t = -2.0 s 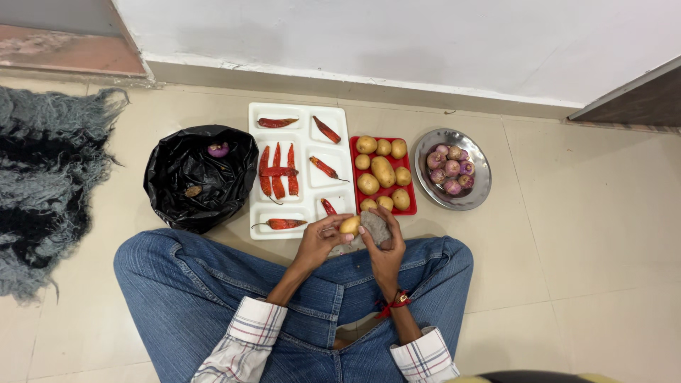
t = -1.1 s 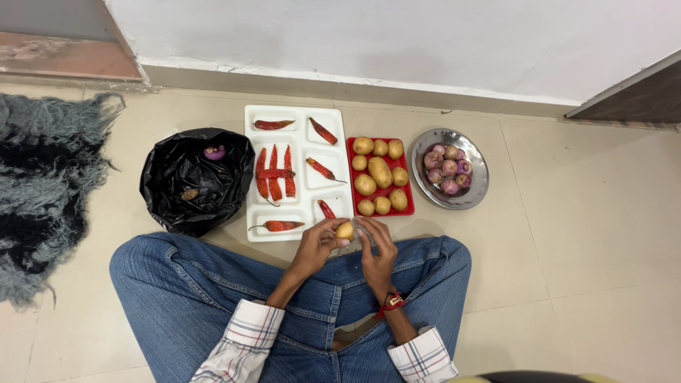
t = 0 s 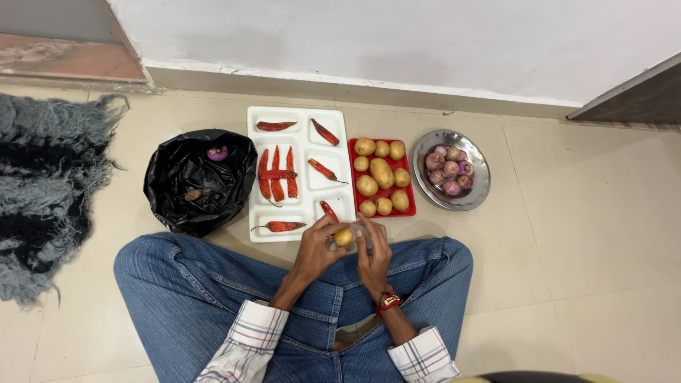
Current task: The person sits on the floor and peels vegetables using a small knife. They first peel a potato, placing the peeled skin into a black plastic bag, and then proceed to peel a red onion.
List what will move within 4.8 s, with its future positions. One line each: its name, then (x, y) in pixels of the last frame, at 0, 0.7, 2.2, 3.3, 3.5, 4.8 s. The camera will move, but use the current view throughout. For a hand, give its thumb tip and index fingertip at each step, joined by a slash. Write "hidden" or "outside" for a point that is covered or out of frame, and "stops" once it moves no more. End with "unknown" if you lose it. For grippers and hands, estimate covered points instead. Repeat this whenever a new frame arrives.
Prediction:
left hand: (347, 251)/(348, 224) (345, 244)/(346, 221) (349, 243)/(345, 220) (346, 239)/(343, 221) stops
right hand: (359, 231)/(360, 215) (358, 231)/(365, 216) (357, 232)/(358, 225) (361, 229)/(363, 221) (357, 236)/(360, 229) (354, 233)/(356, 228)

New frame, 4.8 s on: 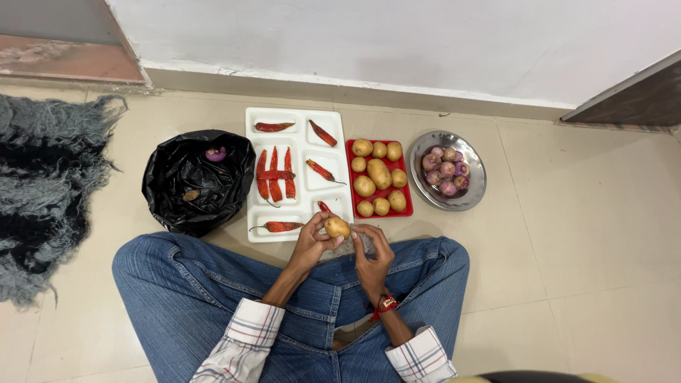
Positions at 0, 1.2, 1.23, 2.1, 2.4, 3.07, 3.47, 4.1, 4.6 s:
right hand: (353, 234)/(355, 228) (349, 240)/(355, 229) (347, 242)/(353, 231) (345, 238)/(349, 218) (349, 236)/(358, 214) (359, 229)/(358, 226) (355, 231)/(353, 228) stops

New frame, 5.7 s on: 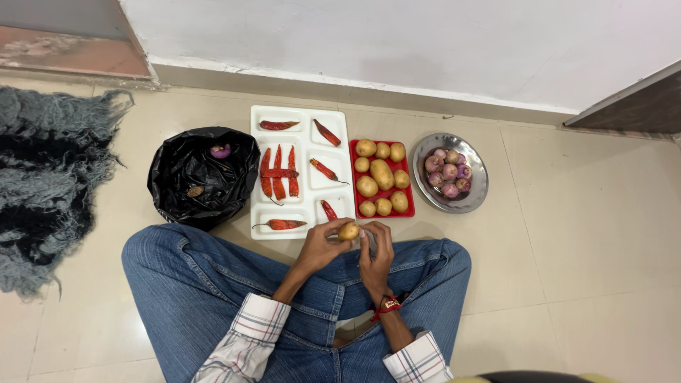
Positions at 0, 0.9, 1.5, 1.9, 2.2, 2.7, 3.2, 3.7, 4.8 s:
grey cloth rag: (368, 240) (362, 242) (357, 250) (366, 246) (367, 245) (351, 248) (365, 241) (359, 247) (365, 244)
right hand: (362, 232)/(362, 227) (357, 235)/(356, 226) (347, 243)/(345, 235) (359, 238)/(358, 228) (361, 236)/(361, 228) (344, 247)/(348, 238) (357, 234)/(362, 229) (351, 241)/(354, 235) (357, 237)/(357, 233)

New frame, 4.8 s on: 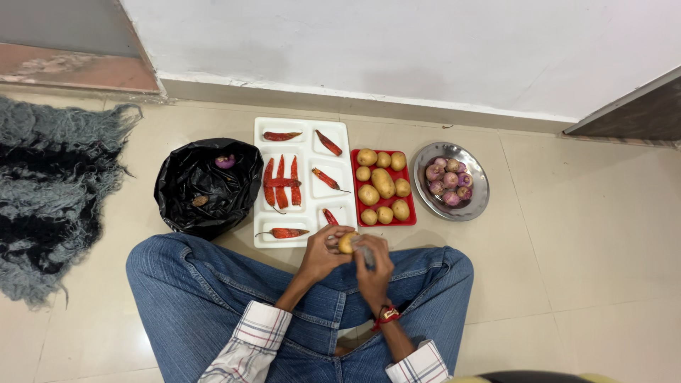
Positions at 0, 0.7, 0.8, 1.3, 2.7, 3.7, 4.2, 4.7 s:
right hand: (357, 246)/(357, 242) (367, 245)/(367, 238) (366, 246)/(365, 240) (359, 242)/(361, 229) (367, 239)/(365, 228) (360, 249)/(359, 240) (368, 240)/(369, 234) (360, 248)/(360, 239)

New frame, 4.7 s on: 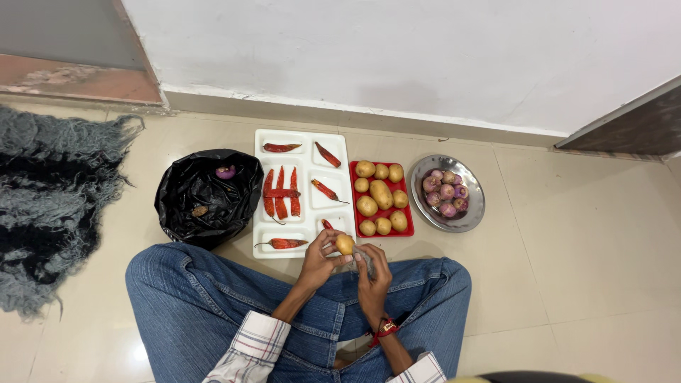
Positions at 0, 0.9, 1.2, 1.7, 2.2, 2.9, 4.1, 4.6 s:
small yellow potato: (345, 245) (356, 255) (355, 254) (346, 244) (346, 241) (354, 246) (350, 244) (341, 230)
left hand: (353, 259)/(345, 236) (355, 267)/(364, 242) (354, 266)/(362, 241) (353, 256)/(350, 234) (351, 254)/(350, 231) (357, 258)/(356, 234) (355, 257)/(355, 234) (345, 242)/(343, 222)
right hand: (358, 256)/(358, 247) (373, 251)/(371, 242) (371, 252)/(368, 243) (364, 255)/(359, 247) (361, 256)/(358, 248) (366, 251)/(367, 242) (353, 255)/(348, 249) (359, 251)/(355, 243)

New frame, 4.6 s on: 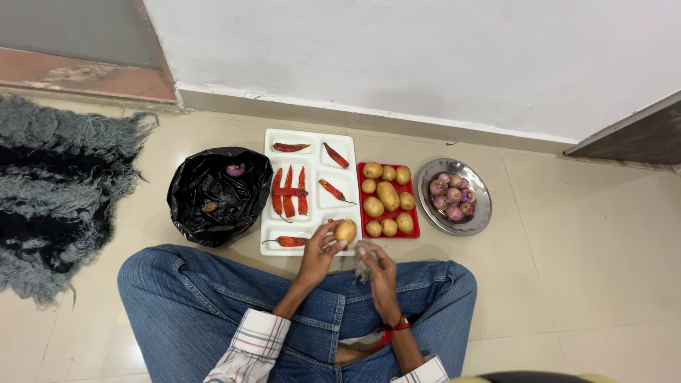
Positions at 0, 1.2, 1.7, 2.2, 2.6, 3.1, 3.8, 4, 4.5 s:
small yellow potato: (345, 232) (354, 250) (354, 252) (353, 249) (354, 246) (357, 255) (356, 251) (350, 247) (350, 244)
left hand: (348, 244)/(347, 224) (355, 263)/(361, 240) (349, 259)/(357, 235) (348, 259)/(357, 233) (351, 259)/(356, 231) (361, 271)/(362, 239) (360, 268)/(355, 238) (357, 263)/(351, 234) (356, 257)/(343, 237)

